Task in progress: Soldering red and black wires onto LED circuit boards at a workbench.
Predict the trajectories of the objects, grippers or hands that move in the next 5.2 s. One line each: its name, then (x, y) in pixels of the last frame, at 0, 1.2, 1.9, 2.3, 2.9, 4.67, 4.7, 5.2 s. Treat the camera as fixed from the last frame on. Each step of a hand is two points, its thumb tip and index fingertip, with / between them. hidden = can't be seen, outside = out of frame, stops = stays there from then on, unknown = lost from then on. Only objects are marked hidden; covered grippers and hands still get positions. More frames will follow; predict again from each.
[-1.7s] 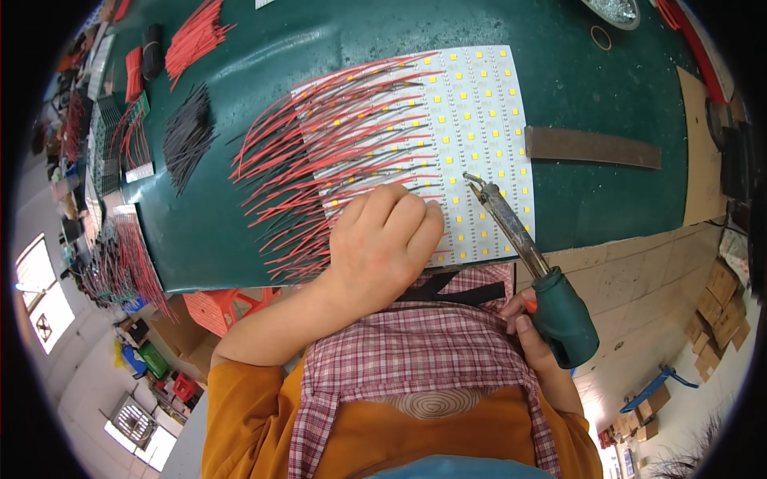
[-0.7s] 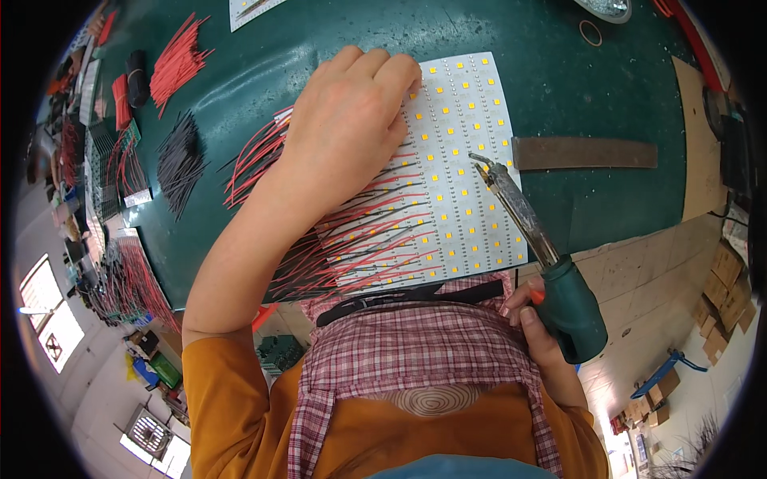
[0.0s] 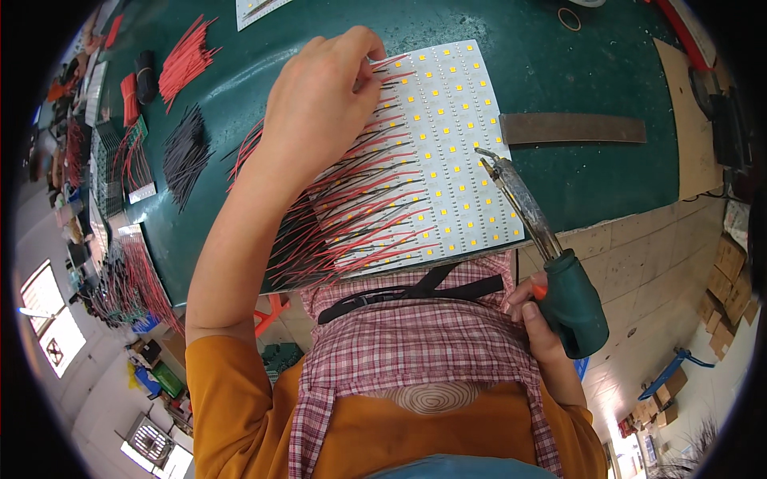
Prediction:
green-handled soldering gun: (554, 255) (539, 268) (517, 276) (512, 277) (541, 255) (530, 283) (530, 283) (516, 286)
left hand: (368, 80)/(374, 59) (355, 174)/(387, 156) (411, 208)/(408, 208) (411, 208)/(409, 208) (425, 219)/(419, 214) (409, 220)/(410, 212) stops
right hand: (517, 308)/(521, 274) (505, 313)/(507, 290) (504, 312)/(498, 300) (502, 306)/(502, 294) (516, 308)/(514, 292) (504, 321)/(499, 308) (503, 322)/(499, 309) (509, 314)/(506, 307)

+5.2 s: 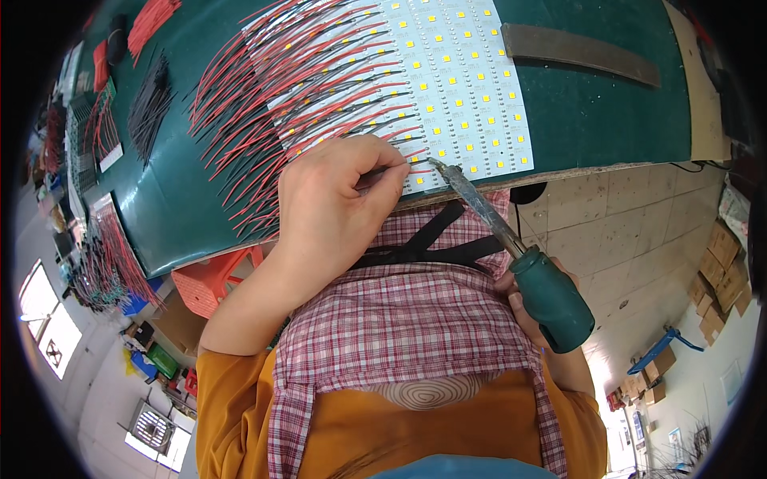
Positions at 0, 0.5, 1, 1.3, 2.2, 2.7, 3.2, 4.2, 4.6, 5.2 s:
green-handled soldering gun: (520, 254) (528, 248) (530, 245) (526, 242) (519, 258) (514, 256) (531, 249) (558, 204) (551, 192) (562, 210)
left hand: (391, 170)/(391, 162) (395, 168)/(390, 163) (394, 167)/(389, 162) (394, 167)/(389, 162) (406, 183)/(401, 180) (406, 180)/(400, 179) (407, 182)/(400, 180) (127, 37)/(129, 27) (160, 2)/outside outside
right hand: (511, 285)/(508, 277) (503, 291)/(502, 274) (501, 290)/(500, 276) (503, 288)/(505, 264) (506, 287)/(508, 280) (506, 286)/(506, 282) (504, 291)/(503, 279) (532, 266)/(534, 243) (526, 254)/(526, 222) (523, 268)/(533, 228)

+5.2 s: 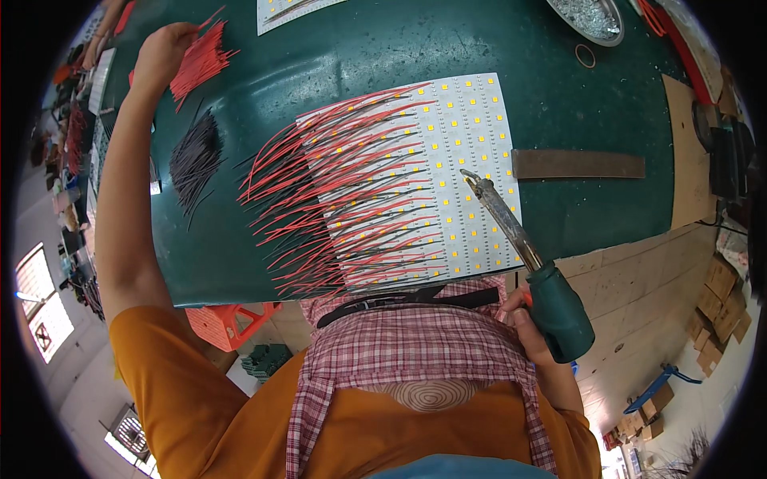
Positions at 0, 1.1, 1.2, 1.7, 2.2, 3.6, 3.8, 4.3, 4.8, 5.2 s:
green-handled soldering gun: (537, 267) (532, 264) (529, 269) (532, 266) (538, 259) (546, 235) (545, 231) (545, 232) (544, 235) (558, 212)
small bunch of red wires: (199, 28) (220, 29) (210, 38) (164, 93) (243, 75) (220, 88) (218, 93) (216, 102) (208, 107) (378, 114)
left hand: (190, 32)/(194, 27) (208, 88)/(205, 91) (226, 92)/(222, 94) (226, 86)/(223, 87) (226, 65)/(226, 55) (201, 81)/(216, 61) (193, 79)/(207, 59) (196, 84)/(204, 71) (190, 96)/(196, 83) (352, 125)/(364, 108)
right hand: (505, 311)/(513, 281) (505, 309)/(507, 288) (501, 309)/(500, 298) (501, 310)/(502, 294) (507, 305)/(506, 295) (515, 293)/(519, 253) (514, 290)/(521, 250) (513, 292)/(518, 254) (512, 293)/(519, 254) (520, 273)/(531, 230)

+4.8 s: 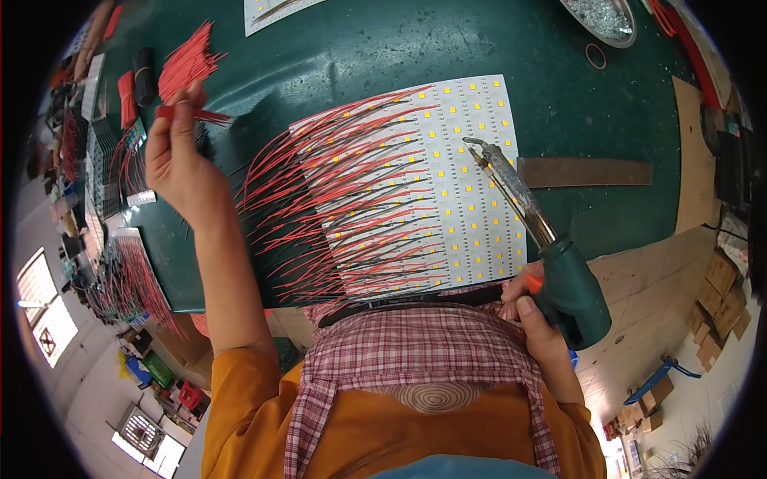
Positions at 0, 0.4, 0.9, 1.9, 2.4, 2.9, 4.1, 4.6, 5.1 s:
green-handled soldering gun: (550, 242) (565, 221) (534, 245) (532, 239) (530, 258) (521, 257) (519, 271) (529, 266) (521, 280)
small bunch of red wires: (194, 115) (373, 119) (437, 146) (440, 147) (444, 167) (443, 164) (444, 175) (444, 170) (445, 191)
left hand: (174, 105)/(180, 90) (346, 131)/(358, 113) (406, 155)/(427, 132) (413, 166)/(423, 141) (407, 174)/(428, 156) (415, 178)/(432, 156) (420, 195)/(435, 168) (416, 187)/(433, 166) (416, 206)/(436, 188)
right hand: (516, 302)/(523, 262) (524, 285)/(537, 238) (500, 296)/(506, 275) (503, 296)/(502, 284) (499, 308)/(507, 284) (503, 300)/(501, 292) (500, 307)/(501, 288) (498, 312)/(498, 297) (492, 323)/(491, 307)

